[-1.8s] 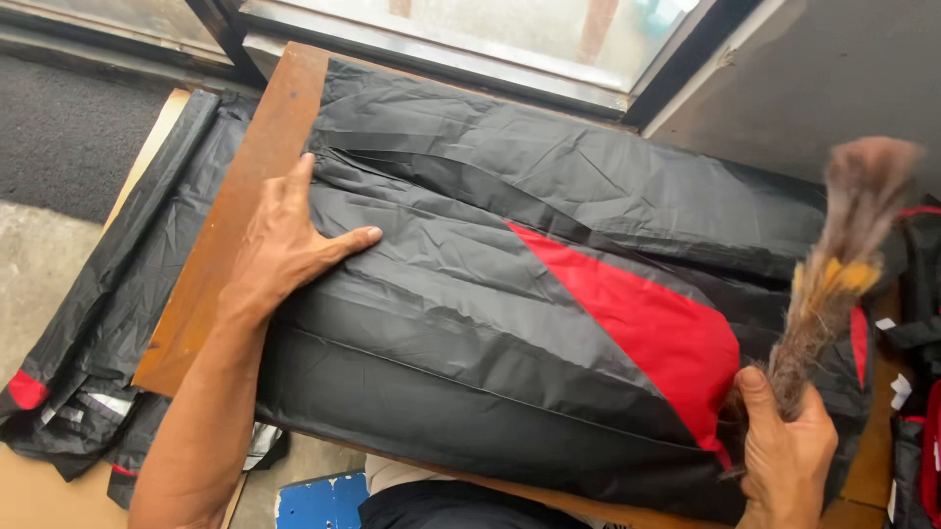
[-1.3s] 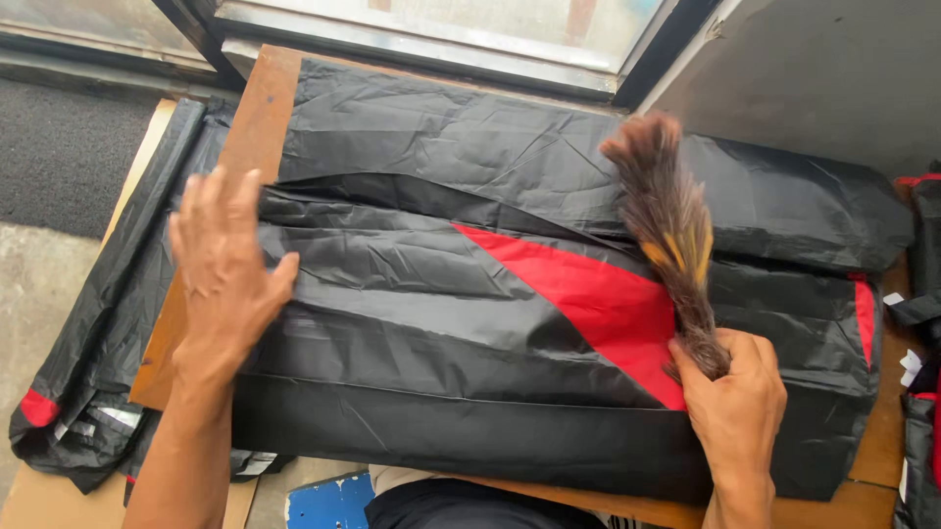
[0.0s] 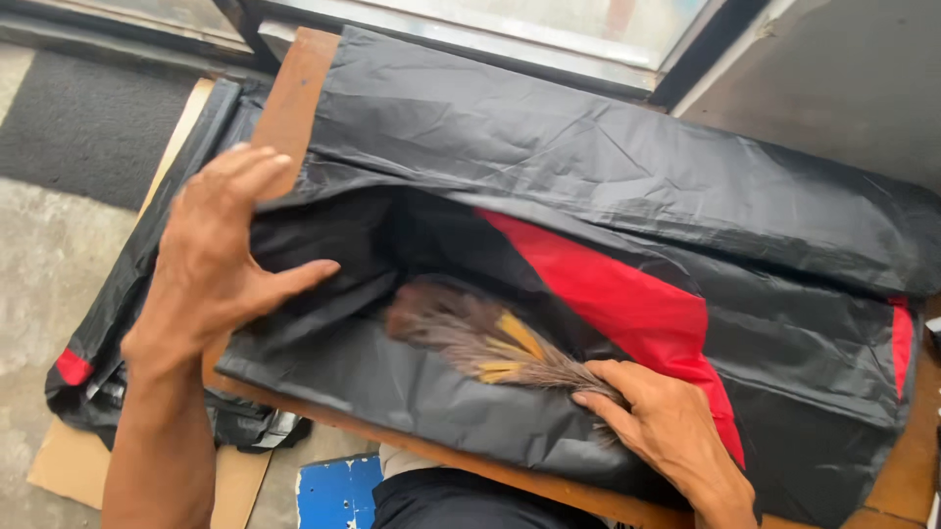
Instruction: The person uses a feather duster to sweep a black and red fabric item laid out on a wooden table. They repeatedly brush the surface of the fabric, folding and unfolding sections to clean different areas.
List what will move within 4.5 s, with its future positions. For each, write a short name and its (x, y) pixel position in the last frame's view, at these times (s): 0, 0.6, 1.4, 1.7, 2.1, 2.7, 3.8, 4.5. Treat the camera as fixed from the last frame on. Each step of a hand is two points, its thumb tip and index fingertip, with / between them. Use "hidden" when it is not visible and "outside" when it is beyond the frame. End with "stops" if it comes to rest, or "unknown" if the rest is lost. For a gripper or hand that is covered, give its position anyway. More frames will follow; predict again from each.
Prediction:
brown feather duster: (500, 345) (498, 317) (851, 217) (851, 331) (818, 222) (913, 262) (856, 400) (691, 207)
black and red fabric garment: (581, 279) (561, 271) (558, 271) (547, 278) (545, 269) (535, 279) (526, 306) (569, 262)
left hand: (332, 270)/(293, 166) (235, 131)/(245, 143) (236, 192)/(219, 189) (226, 209)/(205, 210) (223, 133)/(194, 94) (193, 240)/(189, 192) (103, 297)/(124, 286) (493, 320)/(511, 252)
right hand: (583, 399)/(583, 370) (570, 382)/(569, 351) (696, 306)/(704, 309) (686, 367)/(694, 401) (673, 320)/(716, 294) (744, 383)/(799, 424) (860, 284)/(878, 301) (672, 317)/(707, 306)

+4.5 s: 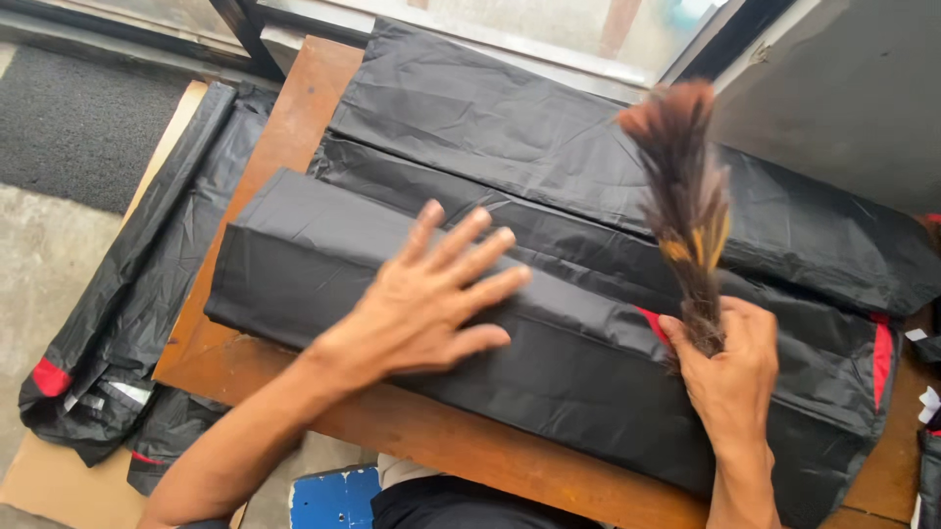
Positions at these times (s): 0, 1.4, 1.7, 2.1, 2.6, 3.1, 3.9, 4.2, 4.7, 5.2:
brown feather duster: (687, 220) (650, 315) (641, 312) (646, 312) (530, 321) (878, 383) (851, 363) (515, 386) (561, 392) (576, 357)
black and red fabric garment: (573, 272) (567, 272) (558, 255) (574, 259) (586, 264) (572, 273) (576, 273) (570, 267) (567, 265) (577, 274)
left hand: (503, 329)/(522, 263) (529, 347)/(530, 270) (555, 377)/(570, 316) (377, 256)/(363, 194) (372, 254)/(360, 196) (327, 245)/(273, 197) (477, 316)/(494, 255) (526, 342)/(542, 292) (516, 337)/(549, 285) (539, 343)/(549, 291)
right hand: (670, 325)/(702, 314) (643, 416)/(649, 373) (642, 409)/(643, 366) (647, 412)/(651, 370) (571, 423)/(565, 375) (783, 447)/(830, 470) (766, 445)/(805, 479) (576, 480)/(573, 430) (625, 486)/(611, 438) (602, 451)/(606, 413)

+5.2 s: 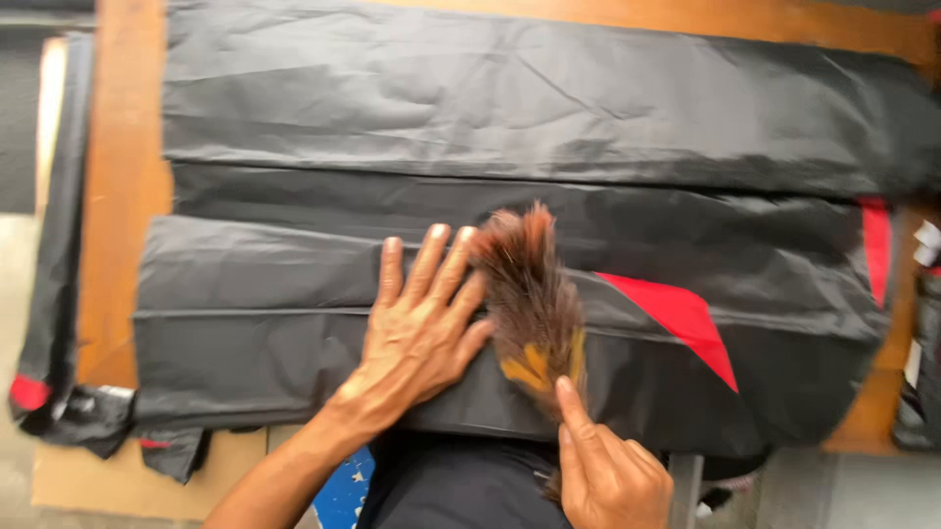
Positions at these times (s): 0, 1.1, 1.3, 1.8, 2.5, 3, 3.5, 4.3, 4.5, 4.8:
brown feather duster: (534, 326) (532, 319) (746, 312) (736, 337) (742, 321) (737, 320) (781, 213) (860, 85) (832, 114) (886, 122)
black and red fabric garment: (515, 235) (516, 225) (509, 227) (505, 225) (485, 244) (505, 258) (485, 360) (459, 330) (458, 336) (457, 298)
left hand: (492, 323)/(487, 267) (272, 281)/(277, 224) (276, 279)/(276, 223) (273, 273)/(273, 222) (379, 432)/(421, 390) (310, 459)/(347, 410) (221, 394)/(250, 366) (236, 283)/(217, 303) (261, 293)/(239, 308) (269, 218)/(231, 234)
right hand: (576, 418)/(573, 383) (597, 412)/(582, 375) (734, 410)/(745, 372) (737, 434)/(739, 401) (659, 449)/(717, 383) (765, 433)/(732, 408) (826, 377)/(832, 353) (768, 237)/(806, 196) (741, 254)/(777, 212) (767, 234)/(802, 206)

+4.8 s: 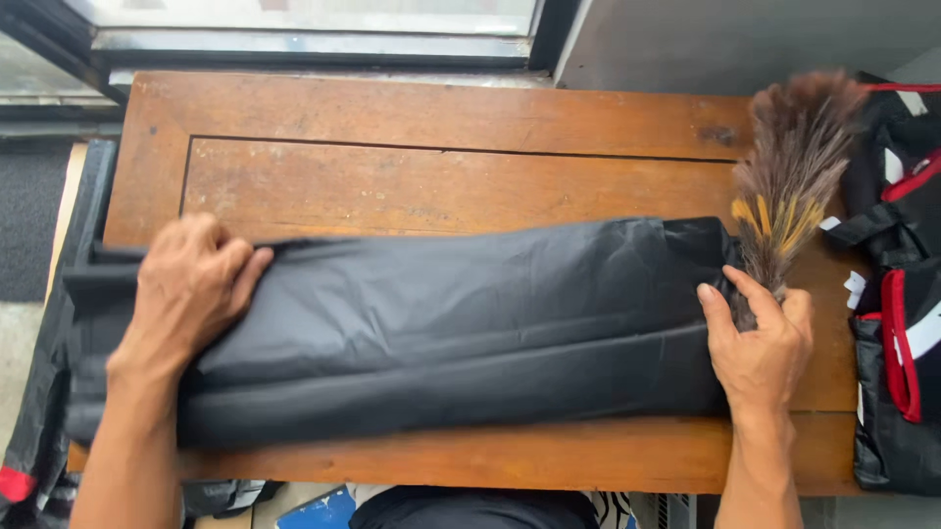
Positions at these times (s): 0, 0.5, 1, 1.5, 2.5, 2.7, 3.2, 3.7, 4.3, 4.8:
brown feather duster: (784, 198) (783, 138) (838, 214) (632, 252) (623, 241) (683, 245) (656, 247) (413, 233) (512, 220) (460, 213)
black and red fabric garment: (426, 331) (424, 247) (430, 244) (430, 249) (469, 243) (469, 246) (480, 244) (474, 246) (442, 242) (408, 246)
left hand: (271, 250)/(236, 261) (475, 199)/(462, 140) (584, 270)/(580, 189) (575, 270)/(575, 198) (553, 262)/(550, 194) (563, 264)/(561, 184) (483, 228)/(484, 158) (404, 200)/(390, 141) (353, 229)/(317, 158) (290, 264)/(196, 179)
right hand: (706, 291)/(731, 267) (695, 230)/(723, 209) (724, 309)/(802, 273) (644, 346)/(655, 297) (634, 336)/(637, 287) (672, 322)/(676, 280) (655, 328)/(660, 284) (457, 316)/(455, 263) (520, 313)/(533, 255) (471, 297)/(476, 248)

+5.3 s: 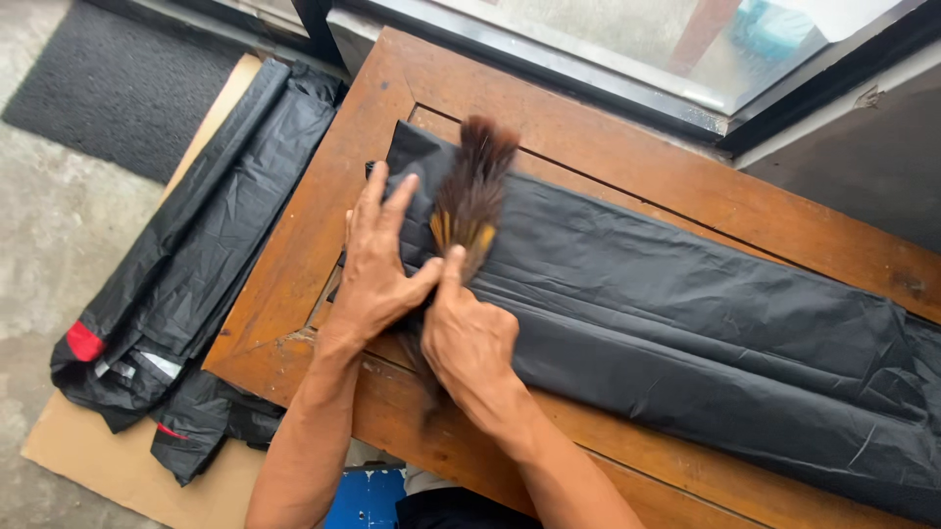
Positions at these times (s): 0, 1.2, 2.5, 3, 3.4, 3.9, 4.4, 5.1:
brown feather duster: (468, 220) (394, 203) (774, 358) (495, 191) (579, 201) (633, 209) (544, 190) (727, 278)
black and red fabric garment: (647, 316) (677, 308) (641, 297) (648, 281) (613, 273) (677, 283) (668, 283) (728, 303)
left hand: (442, 269)/(420, 178) (441, 221)/(421, 164) (468, 171)/(452, 137) (439, 119)/(440, 110) (472, 158)/(458, 130) (470, 182)/(463, 138) (524, 200)/(512, 142) (556, 244)/(559, 182)
right hand: (448, 313)/(455, 250) (612, 315)/(659, 274) (680, 449)/(739, 415) (470, 314)/(488, 254) (543, 320)/(575, 267) (587, 318)/(614, 276) (525, 315)/(536, 259) (718, 399)/(729, 351)

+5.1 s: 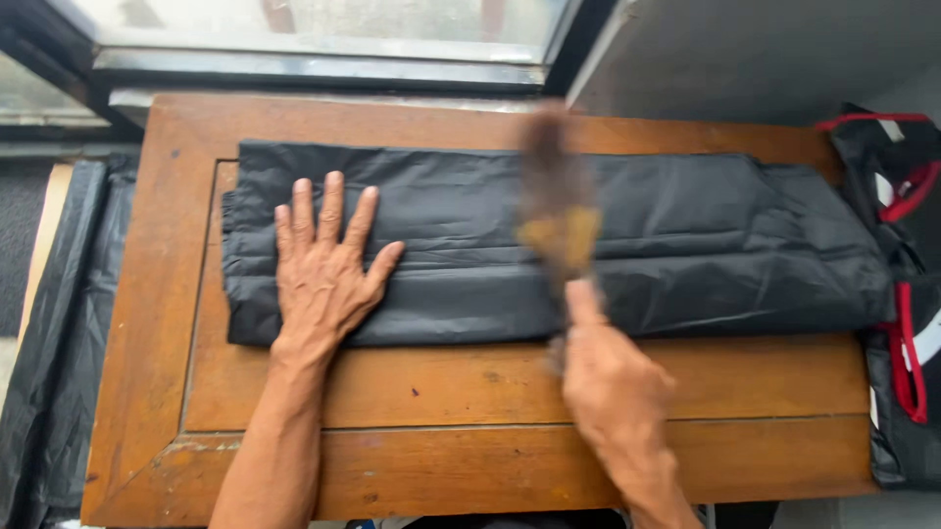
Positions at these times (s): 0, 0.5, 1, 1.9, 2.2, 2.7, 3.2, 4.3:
brown feather duster: (557, 220) (714, 222) (717, 240) (643, 94) (568, 133) (563, 168) (639, 105) (641, 318)
black and red fabric garment: (551, 247) (531, 255) (528, 250) (532, 253) (514, 261) (516, 309) (518, 268) (536, 242)
left hand: (398, 249)/(371, 191) (383, 256)/(358, 190) (557, 294)/(535, 218) (389, 172)/(395, 140) (382, 204)/(396, 156) (369, 250)/(371, 230) (320, 182)/(328, 202) (279, 343)/(291, 252)
right hand: (589, 333)/(586, 285) (701, 334)/(705, 291) (703, 338)/(705, 298) (681, 216)/(711, 206) (636, 200)/(659, 186) (653, 228)/(661, 205) (736, 217)/(753, 193) (710, 332)/(703, 320)

